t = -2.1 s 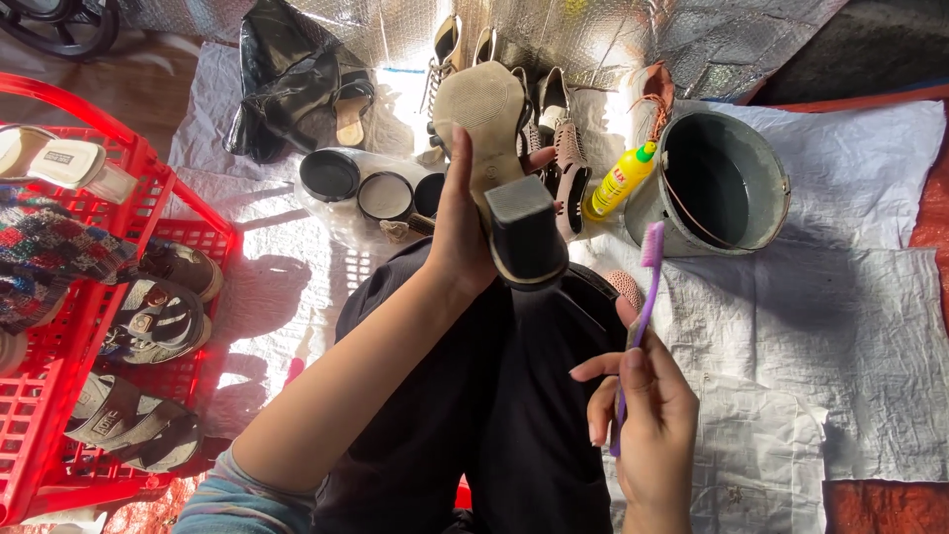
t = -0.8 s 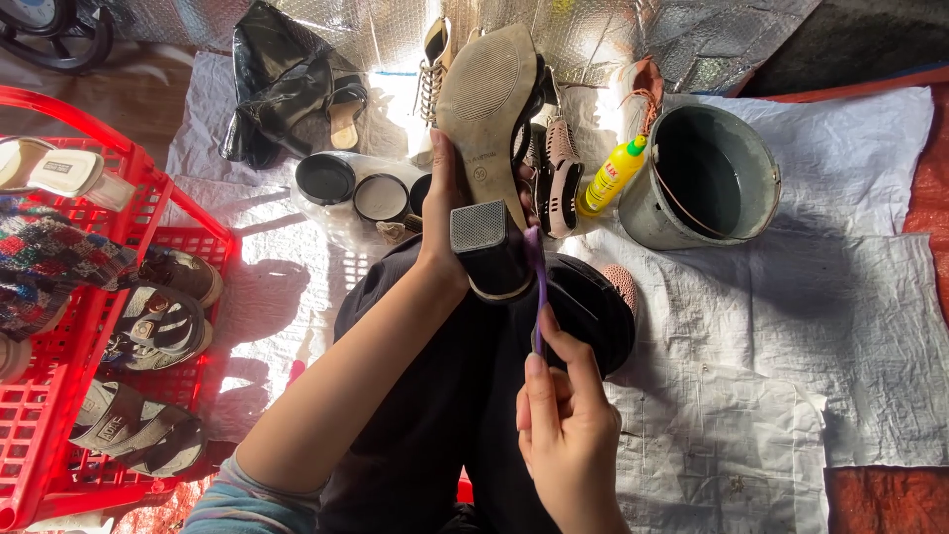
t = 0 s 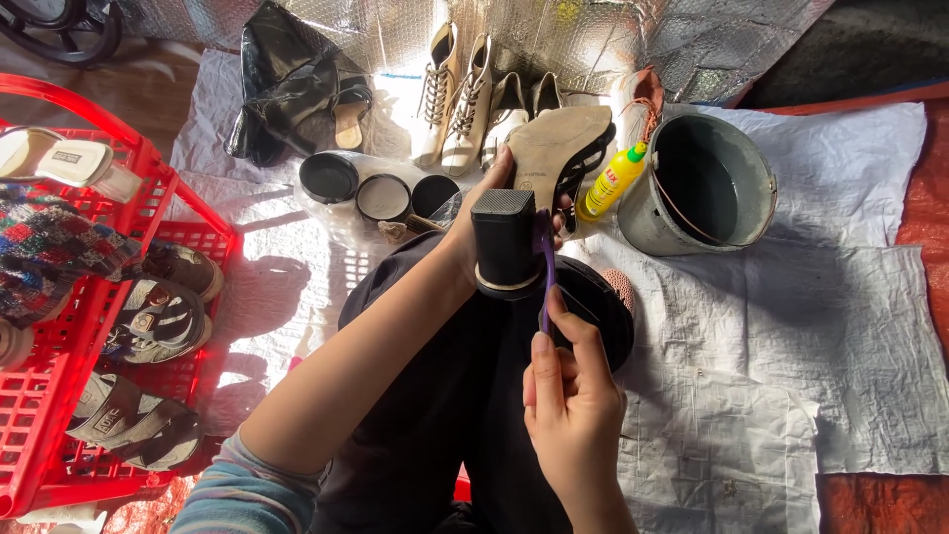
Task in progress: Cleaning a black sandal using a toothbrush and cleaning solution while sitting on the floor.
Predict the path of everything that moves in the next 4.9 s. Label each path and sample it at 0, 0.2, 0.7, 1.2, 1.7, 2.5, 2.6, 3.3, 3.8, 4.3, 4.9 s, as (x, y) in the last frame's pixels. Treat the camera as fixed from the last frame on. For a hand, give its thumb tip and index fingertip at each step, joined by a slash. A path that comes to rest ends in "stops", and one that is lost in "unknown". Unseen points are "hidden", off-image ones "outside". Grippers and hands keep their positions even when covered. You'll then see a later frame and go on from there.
black block-heel sandal: (534, 185) (531, 178) (527, 186) (529, 188) (537, 191) (537, 191) (545, 199) (525, 180) (510, 174) (513, 178) (524, 188)
purple toothbrush: (547, 297) (548, 313) (553, 301) (556, 297) (563, 288) (565, 319) (567, 291) (572, 307) (562, 322) (570, 297) (557, 308)
left hand: (504, 143)/(562, 170) (497, 140)/(558, 167) (491, 146)/(546, 171) (495, 153)/(539, 171) (499, 149)/(544, 173) (495, 146)/(551, 173) (512, 149)/(560, 179) (477, 140)/(538, 165) (453, 151)/(494, 161) (454, 151)/(495, 161) (468, 155)/(507, 171)
right hand: (533, 347)/(542, 299) (534, 359)/(541, 310) (537, 359)/(547, 309) (539, 352)/(549, 305) (546, 344)/(557, 295) (551, 372)/(561, 324) (552, 343)/(560, 296) (558, 356)/(565, 308) (547, 369)/(561, 327) (554, 342)/(565, 299) (541, 350)/(559, 321)

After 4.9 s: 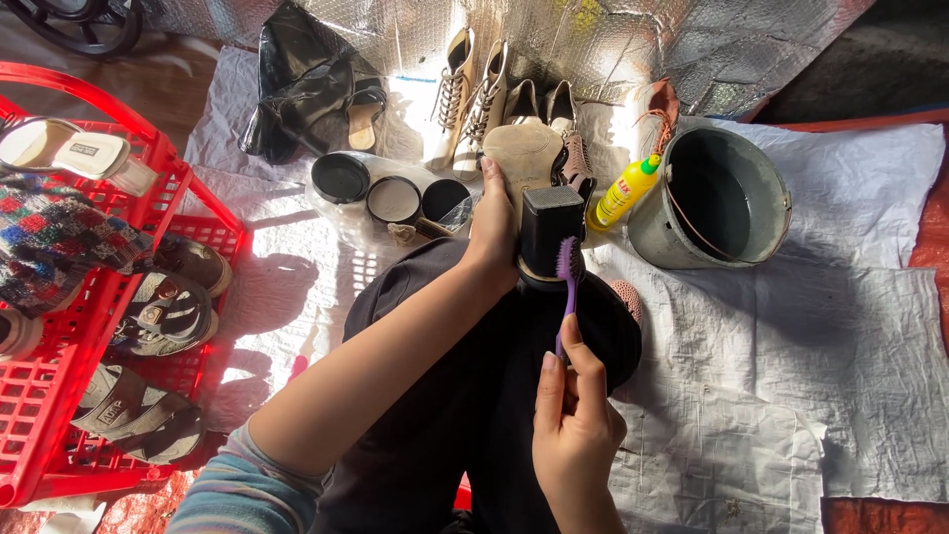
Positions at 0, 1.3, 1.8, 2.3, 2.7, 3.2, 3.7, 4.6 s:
black block-heel sandal: (537, 196) (541, 173) (553, 166) (558, 200) (554, 202) (517, 160) (512, 147) (575, 131)
purple toothbrush: (566, 319) (599, 341) (571, 321) (558, 309) (636, 327) (561, 296) (623, 322) (601, 310)
left hand: (482, 162)/(519, 178) (535, 169)/(532, 143) (543, 171)/(542, 130) (525, 160)/(556, 173) (520, 170)/(556, 191) (464, 147)/(528, 138) (475, 144)/(513, 134) (571, 199)/(561, 136)
right hand: (548, 361)/(568, 333) (592, 389)/(601, 346) (568, 359)/(572, 318) (565, 350)/(559, 308) (631, 368)/(634, 334) (546, 338)/(558, 297) (607, 369)/(624, 324) (591, 354)/(605, 312)

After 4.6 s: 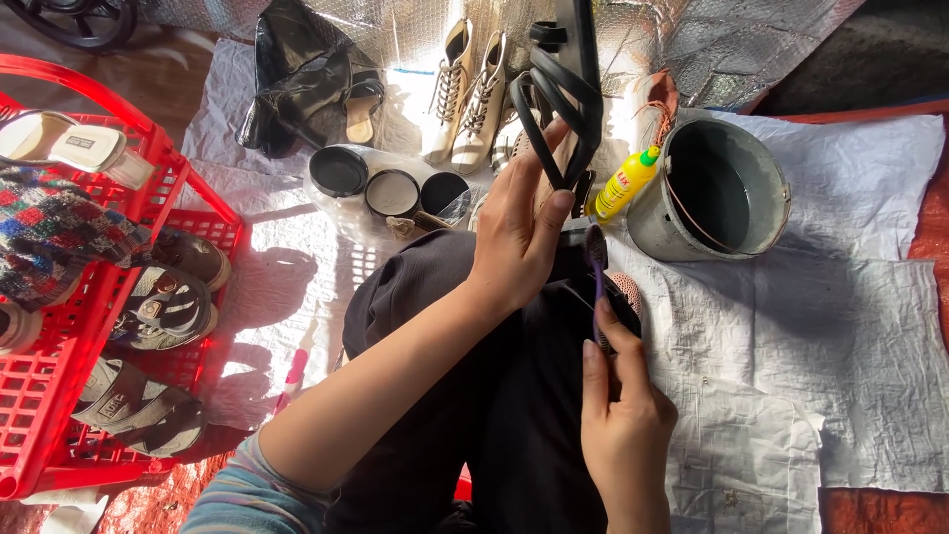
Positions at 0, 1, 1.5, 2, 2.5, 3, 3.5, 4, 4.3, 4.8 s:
black block-heel sandal: (572, 126) (608, 198) (615, 209) (641, 216) (641, 225) (614, 190) (651, 213) (658, 219) (644, 194) (512, 134)
purple toothbrush: (599, 307) (598, 319) (609, 331) (610, 334) (592, 330) (634, 330) (649, 343) (715, 341) (707, 311) (621, 307)
left hand: (569, 195)/(558, 132) (549, 182)/(608, 205) (560, 190)/(615, 216) (571, 210)/(604, 236) (581, 218)/(621, 231) (546, 177)/(617, 190) (575, 224)/(622, 219) (594, 232)/(644, 224) (580, 226)/(627, 200) (579, 247)/(514, 148)
right hand: (589, 351)/(603, 310) (606, 354)/(606, 328) (624, 363)/(626, 330) (624, 364)/(627, 333) (604, 356)/(611, 328) (637, 355)/(642, 333) (684, 368)/(683, 340) (692, 342)/(668, 311) (752, 341)/(737, 305) (625, 366)/(624, 304)

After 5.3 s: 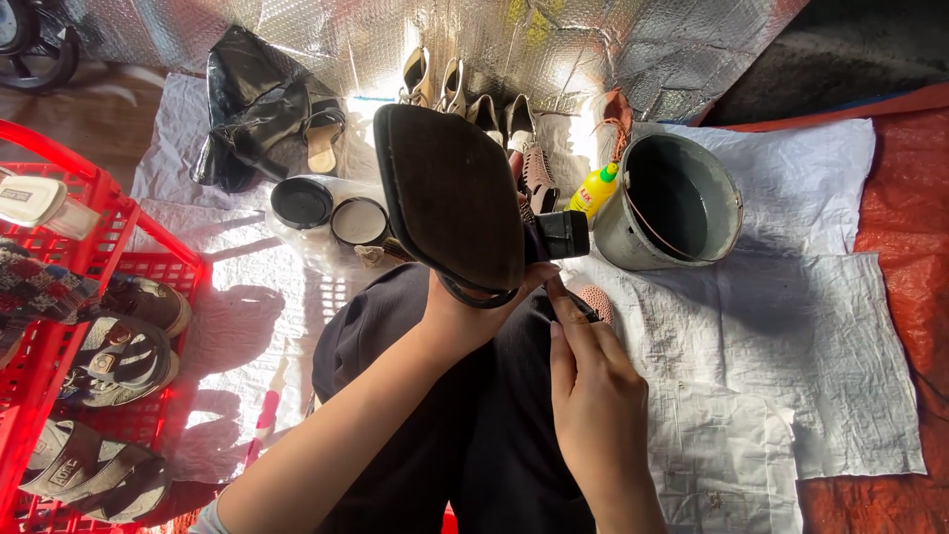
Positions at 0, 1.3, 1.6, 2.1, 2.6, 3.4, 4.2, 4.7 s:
black block-heel sandal: (467, 205) (425, 198) (397, 189) (495, 139) (541, 179) (566, 124) (632, 107) (542, 92)
purple toothbrush: (571, 298) (523, 256) (543, 296) (690, 285) (804, 196) (612, 46) (777, 21) (644, 262)
left hand: (558, 273)/(521, 190) (481, 212)/(469, 160) (442, 190)/(432, 155) (555, 153)/(540, 120) (554, 138)/(544, 158) (589, 201)/(575, 178) (600, 216)/(572, 150) (552, 180)/(527, 122)
right hand: (557, 334)/(554, 285) (528, 309)/(534, 256) (549, 366)/(555, 312) (657, 325)/(637, 315) (703, 212)/(734, 240) (535, 155)/(586, 104) (726, 67)/(729, 18) (650, 319)/(658, 270)

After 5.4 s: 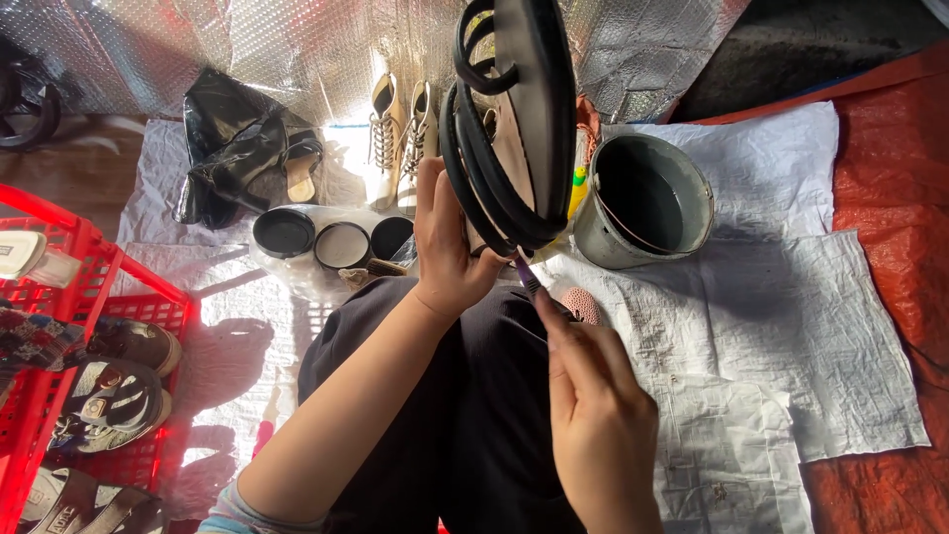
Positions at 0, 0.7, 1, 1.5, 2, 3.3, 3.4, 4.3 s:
black block-heel sandal: (512, 141) (522, 146) (594, 165) (585, 153) (594, 164) (624, 201) (618, 186) (608, 171)
purple toothbrush: (534, 288) (546, 287) (609, 273) (618, 304) (654, 298) (612, 323) (626, 322) (578, 324)
left hand: (516, 242)/(480, 164) (526, 252)/(491, 170) (550, 271)/(524, 175) (544, 241)/(536, 171) (547, 244)/(544, 180) (552, 274)/(565, 219) (548, 268)/(562, 219) (555, 269)/(538, 191)
right hand: (554, 349)/(541, 297) (568, 360)/(559, 305) (618, 299)/(611, 261) (653, 357)/(645, 317) (688, 350)/(682, 316) (649, 373)/(643, 331) (669, 365)/(653, 325) (602, 378)/(598, 334)

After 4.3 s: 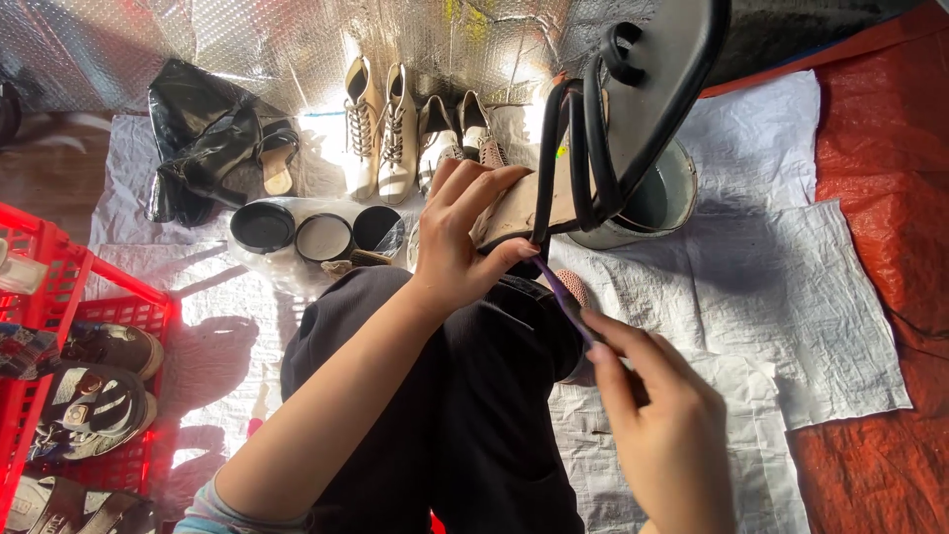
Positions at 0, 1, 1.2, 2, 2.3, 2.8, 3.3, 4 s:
black block-heel sandal: (596, 148) (497, 119) (488, 118) (482, 109) (472, 115) (473, 106) (475, 111) (529, 112)
purple toothbrush: (571, 307) (550, 265) (535, 268) (523, 294) (520, 291) (530, 274) (625, 275) (544, 257)
left hand: (546, 251)/(526, 172) (510, 245)/(466, 163) (508, 241)/(455, 154) (502, 228)/(448, 150) (500, 228)/(447, 157) (497, 229)/(444, 152) (496, 212)/(451, 150) (519, 225)/(469, 154)
right hand: (597, 360)/(592, 316) (565, 319)/(565, 281) (556, 327)/(551, 288) (550, 354)/(542, 318) (546, 354)/(541, 317) (556, 340)/(550, 307) (630, 324)/(642, 301) (563, 302)/(562, 278)

